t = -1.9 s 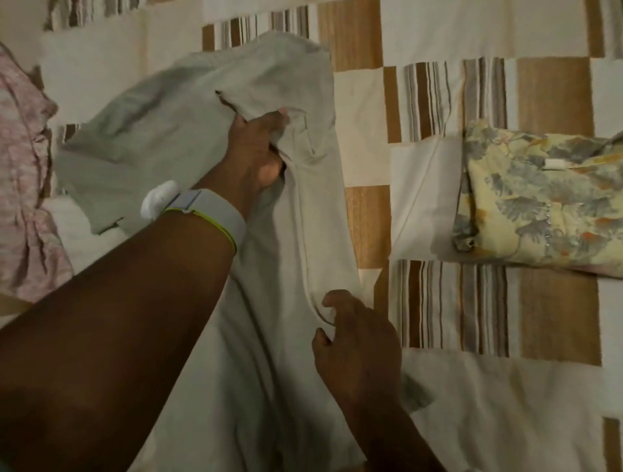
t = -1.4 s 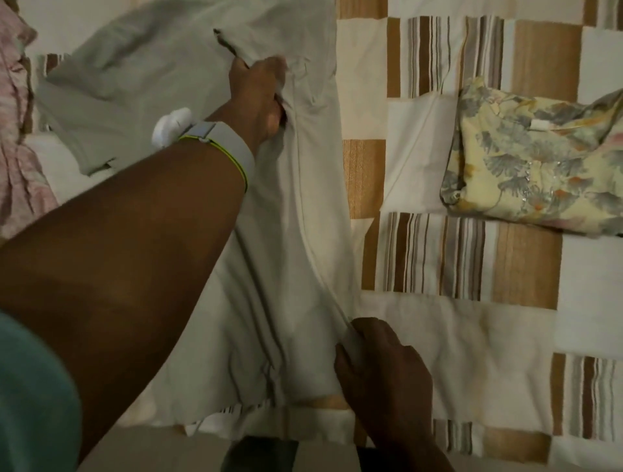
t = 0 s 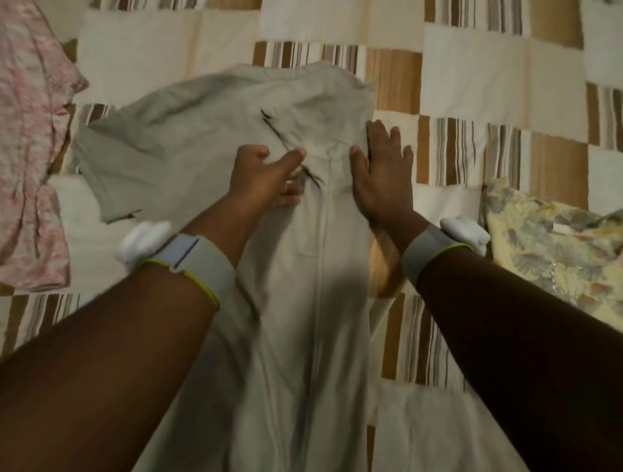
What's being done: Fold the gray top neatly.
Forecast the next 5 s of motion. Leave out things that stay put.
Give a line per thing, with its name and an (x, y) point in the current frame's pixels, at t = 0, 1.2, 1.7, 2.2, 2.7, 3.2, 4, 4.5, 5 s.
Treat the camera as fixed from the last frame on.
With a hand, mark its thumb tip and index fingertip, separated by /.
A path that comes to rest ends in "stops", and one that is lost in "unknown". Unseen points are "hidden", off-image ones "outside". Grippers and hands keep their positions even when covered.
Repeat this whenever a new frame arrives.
gray buttoned top: (273, 263) (260, 248) (248, 247) (231, 251) (217, 252) (267, 245) (266, 274) (283, 262) (274, 257)
left hand: (301, 148)/(271, 149) (286, 112)/(274, 115) (219, 285)/(204, 258) (158, 344)/(126, 335) (168, 276)/(140, 255) (248, 293)/(238, 261) outside/(239, 455) (243, 441)/(222, 418) (215, 356)/(204, 333)
right hand: (357, 146)/(370, 127) (340, 154)/(373, 117) (274, 321)/(294, 271) (116, 237)/(139, 210) (160, 137)/(157, 147) (267, 155)/(265, 144) (233, 383)/(220, 388) (271, 428)/(280, 409) (288, 291)/(278, 297)

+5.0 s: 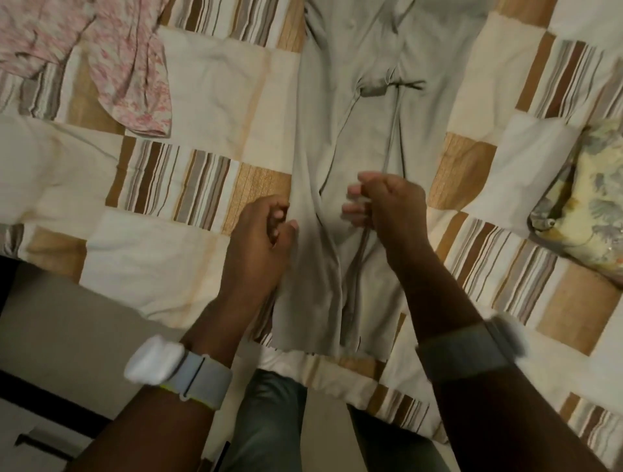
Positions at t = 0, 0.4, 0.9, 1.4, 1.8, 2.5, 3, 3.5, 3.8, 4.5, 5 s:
gray buttoned top: (365, 146) (348, 155) (362, 141) (365, 128) (373, 132) (373, 139) (373, 138) (365, 162) (373, 161) (394, 108) (385, 93)
left hand: (294, 221)/(285, 202) (307, 201)/(295, 178) (330, 131)/(322, 100) (360, 87)/(319, 11) outside outside (365, 183)/(355, 133) (294, 347)/(310, 305) (266, 337)/(307, 310) (329, 162)/(343, 169) (343, 109)/(335, 99)
right hand: (368, 182)/(356, 187) (354, 104)/(356, 120) (423, 38)/(415, 53) outside outside (423, 7)/(434, 2) (450, 5)/(458, 12) (344, 340)/(343, 301) (370, 359)/(359, 304) (428, 183)/(408, 188) (428, 108)/(428, 112)

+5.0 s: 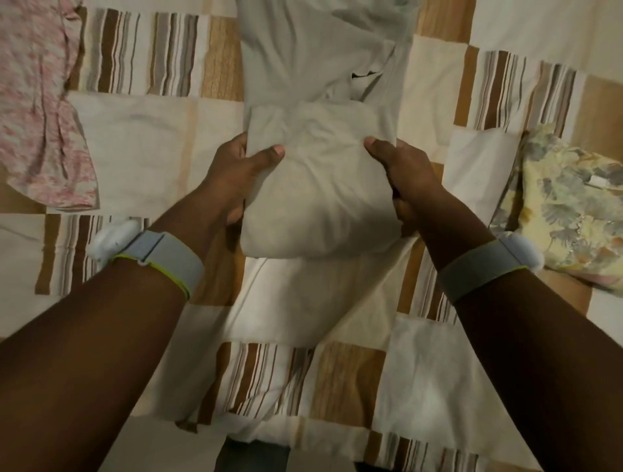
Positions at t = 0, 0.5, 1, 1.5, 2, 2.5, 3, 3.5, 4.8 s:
gray buttoned top: (321, 126) (321, 140) (322, 341) (311, 302) (308, 295) (297, 274) (326, 293) (566, 430) (551, 401)
left hand: (280, 150)/(273, 139) (265, 259)/(274, 230) (290, 455)/(304, 439) (233, 237)/(235, 232) (306, 269)/(291, 227) (282, 349)/(279, 286) (263, 303)/(265, 288) (459, 329)/(443, 317) (537, 428)/(536, 429)
right hand: (367, 137)/(369, 139) (351, 254)/(352, 215) (376, 434)/(370, 431) (354, 221)/(369, 203) (313, 242)/(323, 207) (328, 319)/(329, 261) (374, 298)/(372, 283) (605, 370)/(563, 367) (483, 321)/(494, 278)

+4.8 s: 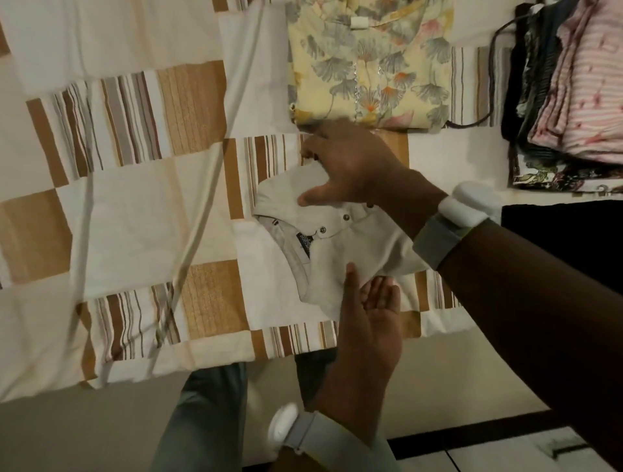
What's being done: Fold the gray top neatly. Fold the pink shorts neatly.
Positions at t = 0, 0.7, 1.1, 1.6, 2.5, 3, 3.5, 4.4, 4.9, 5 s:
gray buttoned top: (336, 238) (393, 205) (383, 191) (364, 169) stops
left hand: (361, 270)/(383, 276) (371, 214)/(327, 197) (362, 226)/(312, 206) (141, 239)/(141, 230) outside unknown
right hand: (296, 197)/(311, 156) (429, 201)/(428, 190) (424, 204)/(431, 210) (226, 175)/(222, 166) outside outside unknown

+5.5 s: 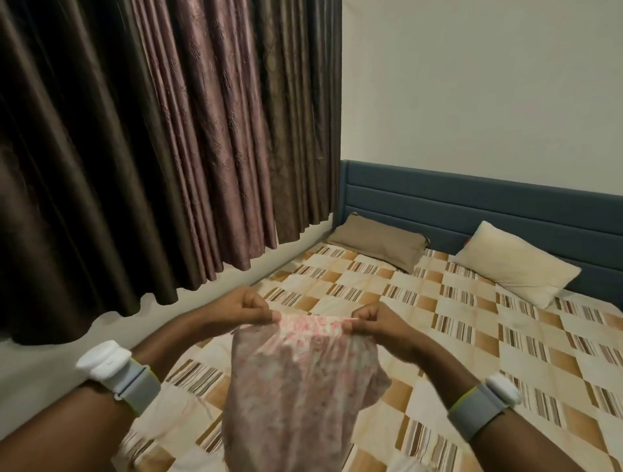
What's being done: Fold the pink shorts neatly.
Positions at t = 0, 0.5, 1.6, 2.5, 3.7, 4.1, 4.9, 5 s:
pink floral shorts: (300, 384) (304, 365) (322, 358) (277, 420) (304, 431) (321, 375) (315, 418) (311, 442)
left hand: (285, 316)/(257, 332) (261, 306)/(250, 319) (277, 307)/(274, 305) (270, 397)/(268, 409) (305, 446)/(318, 412) (326, 361)/(328, 355) outside outside
right hand: (341, 324)/(356, 340) (365, 320)/(372, 322) (393, 318)/(396, 322) (362, 443)/(361, 451) (316, 436)/(320, 434) (354, 366)/(357, 361) outside outside

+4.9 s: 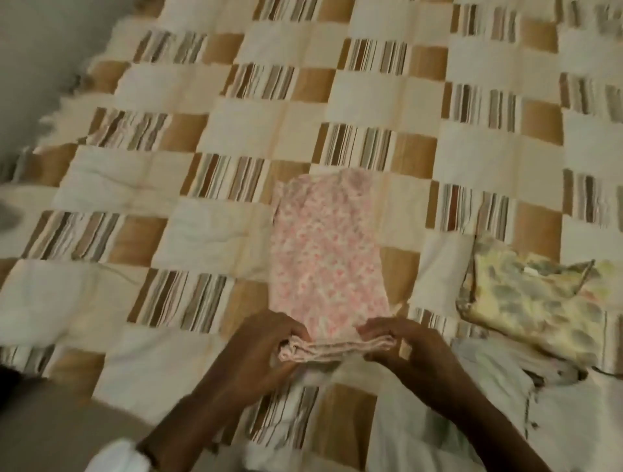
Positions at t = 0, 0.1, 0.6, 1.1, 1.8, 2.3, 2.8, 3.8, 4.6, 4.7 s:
pink floral shorts: (326, 263) (325, 291) (323, 304) (316, 288) (320, 289) (319, 284) (357, 330) (264, 424) outside hidden
left hand: (306, 356)/(311, 339) (306, 398)/(311, 382) (312, 336)/(302, 323) (283, 245)/(263, 232) (281, 289)/(251, 271) (298, 291)/(288, 279) (332, 343)/(309, 318) (101, 345)/(149, 250) unknown
right hand: (364, 354)/(360, 337) (364, 396)/(354, 378) (365, 321)/(362, 313) (348, 238)/(357, 228) (374, 277)/(397, 266) (337, 295)/(348, 288) (400, 339)/(398, 342) (379, 349)/(385, 296) unknown

